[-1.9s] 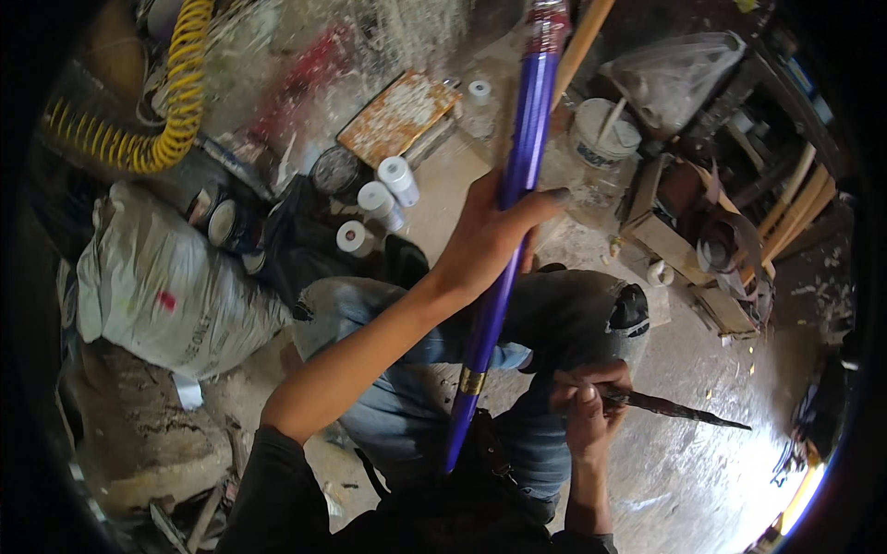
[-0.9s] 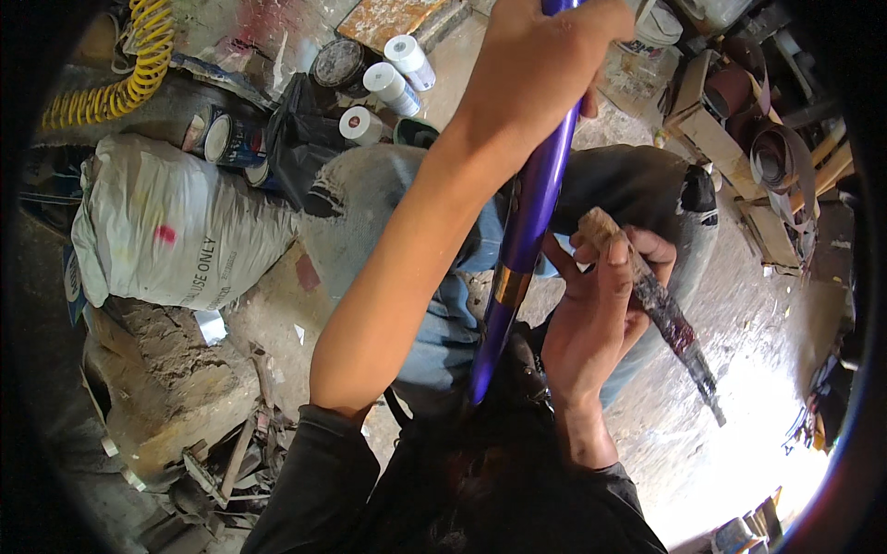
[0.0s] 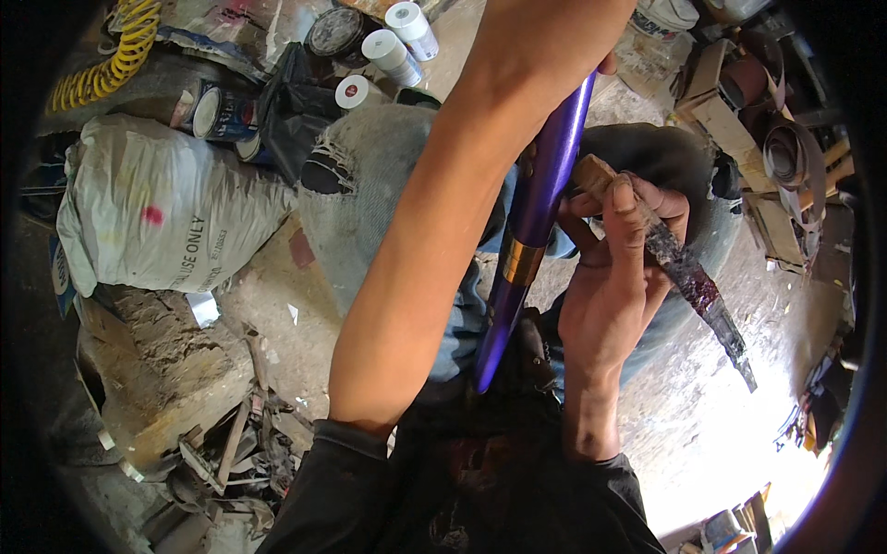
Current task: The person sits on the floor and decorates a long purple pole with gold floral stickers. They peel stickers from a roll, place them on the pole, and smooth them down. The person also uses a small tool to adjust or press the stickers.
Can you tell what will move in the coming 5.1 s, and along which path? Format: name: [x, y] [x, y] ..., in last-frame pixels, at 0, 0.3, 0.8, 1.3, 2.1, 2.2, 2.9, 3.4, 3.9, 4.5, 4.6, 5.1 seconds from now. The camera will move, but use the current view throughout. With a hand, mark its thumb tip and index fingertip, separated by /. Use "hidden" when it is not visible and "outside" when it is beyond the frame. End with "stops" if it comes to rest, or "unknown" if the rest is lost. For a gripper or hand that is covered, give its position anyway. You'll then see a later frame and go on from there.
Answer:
long purple pole: [554, 145] [560, 138] [559, 115] [560, 108] [592, 64] [597, 60] outside outside outside outside outside hidden
tape-wrapped knife tool: [679, 266] [680, 251] [691, 249] [696, 257] [711, 281] [717, 285] [748, 278] [785, 289] [797, 289] [805, 291] [805, 291] [820, 292]
left hand: outside/[638, 3] outside outside/[611, 5] outside/[604, 15] outside outside outside outside outside outside [736, 1]/outside outside
right hand: [632, 200]/[625, 185] [632, 188]/[623, 179] [622, 171]/[623, 168] [615, 171]/[620, 173] [617, 175]/[637, 175] [626, 174]/[645, 174] [656, 157]/[661, 165] [696, 153]/[694, 167] [711, 156]/[712, 169] [748, 163]/[740, 171] [749, 161]/[741, 173] [762, 150]/[756, 161]

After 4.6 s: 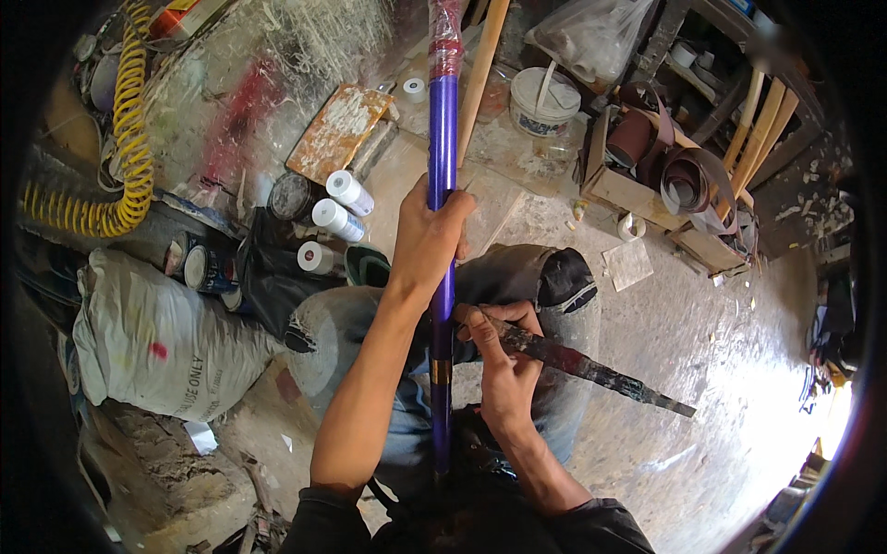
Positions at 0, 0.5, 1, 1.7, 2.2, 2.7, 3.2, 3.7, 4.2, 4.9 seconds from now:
long purple pole: [442, 180] [444, 147] [530, 114] [569, 68] [535, 97] [431, 147] [425, 144] [428, 148] [429, 154] [424, 196]
tape-wrapped knife tool: [571, 361] [577, 359] [655, 362] [700, 361] [700, 358] [543, 330] [521, 298] [525, 305] [541, 320] [514, 327]
left hand: [470, 195]/[462, 199] [469, 188]/[463, 189] [556, 179]/[542, 178] [589, 174]/[580, 185] [556, 171]/[545, 166] [442, 183]/[431, 201] [443, 171]/[433, 174] [446, 175]/[436, 180] [447, 179]/[440, 183] [445, 195]/[439, 211]
right hand: [476, 313]/[483, 317] [473, 309]/[482, 310] [569, 314]/[567, 316] [644, 318]/[641, 325] [647, 316]/[647, 321] [457, 293]/[466, 297] [446, 273]/[468, 277] [448, 277]/[467, 279] [457, 288]/[460, 286] [450, 299]/[462, 300]

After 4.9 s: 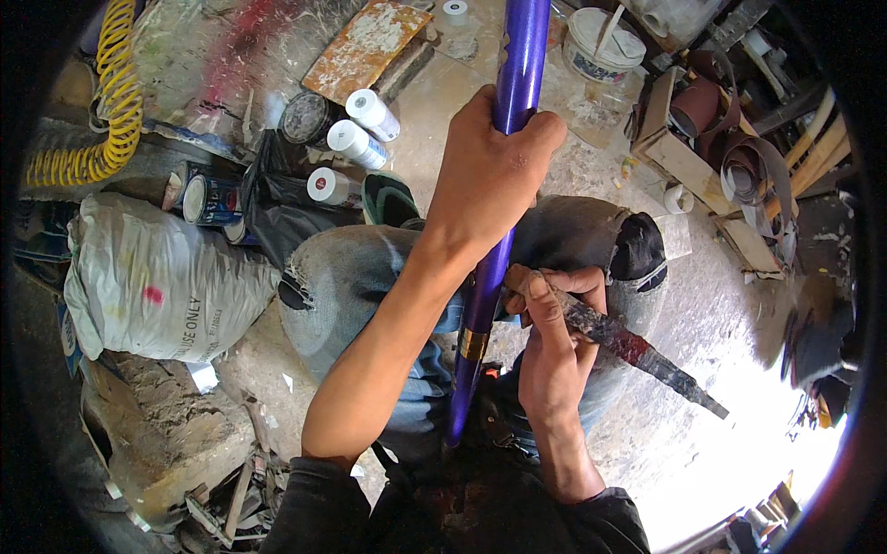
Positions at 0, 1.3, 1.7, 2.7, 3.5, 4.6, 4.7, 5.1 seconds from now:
long purple pole: [513, 118] [521, 63] [497, 47] [438, 144] [472, 111] [575, 71] [596, 77] [474, 79]
tape-wrapped knife tool: [621, 342] [624, 376] [664, 384] [626, 219] hidden [636, 298] stops
small white glue bottle: hidden hidden hidden hidden hidden [638, 280] [638, 278] [705, 264]
left hand: [550, 123]/[532, 145] [544, 97]/[525, 81] [534, 64]/[520, 66] [477, 104]/[465, 125] [506, 111]/[488, 121] [588, 98]/[583, 98] [610, 111]/[600, 109] [498, 99]/[493, 103]
right hand: [535, 284]/[549, 287] [538, 230]/[559, 239] [617, 289]/[633, 286] [550, 296]/[537, 291] [627, 342]/[622, 343] [647, 286]/[663, 278] [643, 285]/[657, 279] [705, 278]/[711, 266]

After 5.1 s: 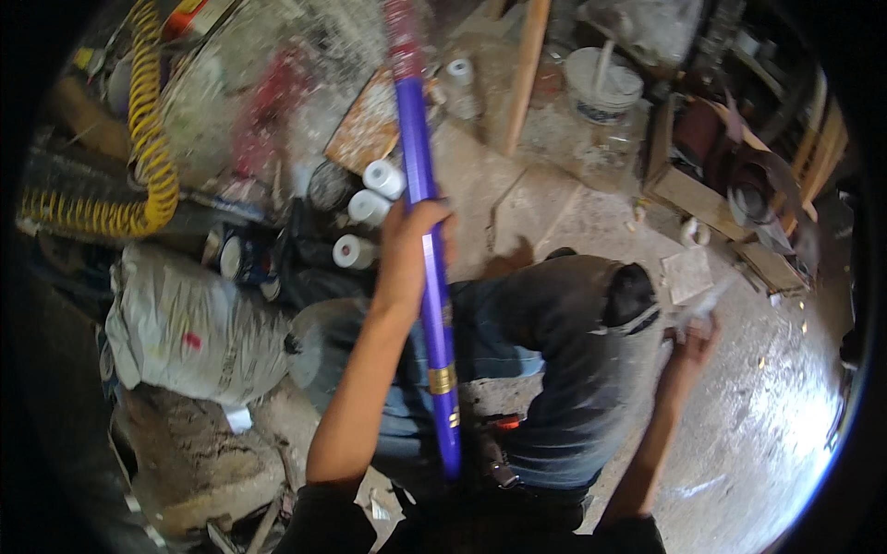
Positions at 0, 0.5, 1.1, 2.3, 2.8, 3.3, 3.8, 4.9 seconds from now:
long purple pole: [421, 187] [439, 172] [705, 103] hidden hidden hidden [567, 161] [435, 144]
small white glue bottle: [700, 307] [602, 358] [774, 453] hidden hidden hidden [631, 508] [506, 421]
left hand: [440, 203]/[443, 202] [440, 200]/[440, 204] [732, 112]/[688, 209] unknown
right hand: [694, 324]/[704, 310] [565, 381]/[605, 340] [768, 488]/[766, 438] [752, 543]/[742, 520] unknown

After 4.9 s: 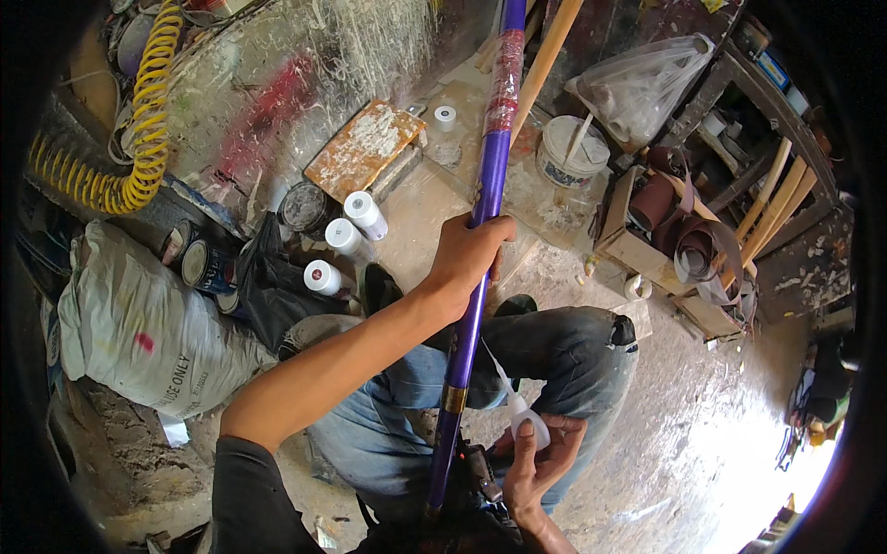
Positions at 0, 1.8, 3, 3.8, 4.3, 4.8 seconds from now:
long purple pole: [489, 194] [505, 203] [502, 197] [511, 196] [556, 185] [548, 204]
tape-wrapped knife tool: [601, 382] [601, 382] [601, 382] [601, 382] [594, 374] [623, 366]
small white glue bottle: [527, 422] [537, 410] [560, 423] [631, 345] [614, 351] [614, 351]
left hand: [511, 230]/[502, 243] [525, 234]/[518, 245] [526, 231]/[517, 243] [524, 229]/[514, 243] [566, 222]/[553, 232] [558, 234]/[548, 248]
right hand: [527, 423]/[545, 421] [539, 411]/[549, 413] [569, 428]/[575, 426] [616, 348]/[623, 344] [621, 378]/[634, 379] [677, 358]/[667, 360]

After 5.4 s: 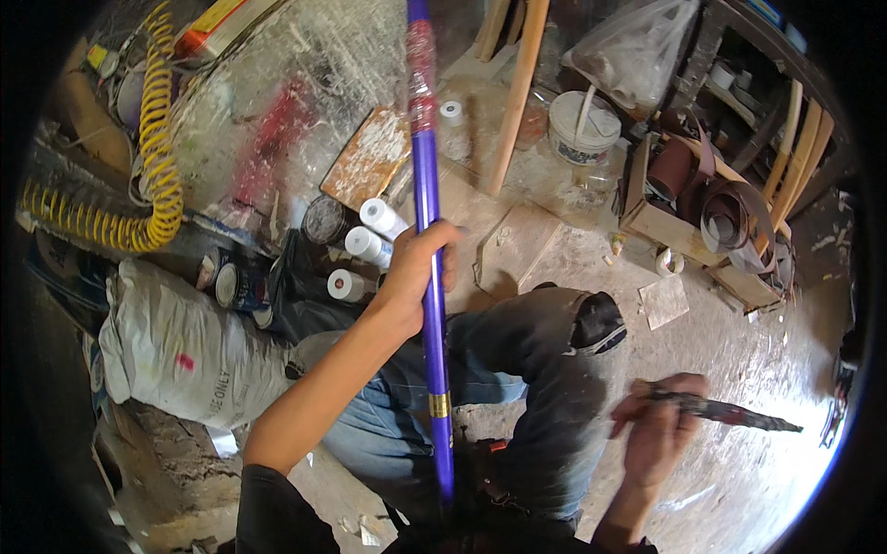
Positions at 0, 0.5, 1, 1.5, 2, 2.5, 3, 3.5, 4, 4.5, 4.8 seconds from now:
long purple pole: [427, 201] [374, 254] [359, 291] [364, 288] [363, 285] [370, 278] [378, 271] [372, 273] [379, 270] [390, 268] [403, 264]
tape-wrapped knife tool: [714, 410] [497, 384] [447, 376] [449, 365] [446, 361] [458, 354] [465, 345] [445, 361] [467, 365] [506, 373] [528, 370]
left hand: [458, 232]/[442, 248] [404, 255]/[396, 279] [378, 273]/[377, 292] [384, 269]/[382, 290] [382, 268]/[384, 288] [391, 267]/[389, 284] [401, 267]/[400, 284] [393, 274]/[396, 287] [402, 271]/[402, 285] [421, 272]/[414, 289] [434, 268]/[426, 284]
right hand: [662, 398]/[664, 379] [452, 368]/[451, 361] [417, 374]/[418, 364] [416, 367]/[417, 357] [407, 365]/[412, 355] [408, 365]/[414, 353] [416, 362]/[421, 352] [408, 369]/[411, 360] [415, 372]/[420, 363] [432, 380]/[436, 370] [443, 381]/[446, 369]

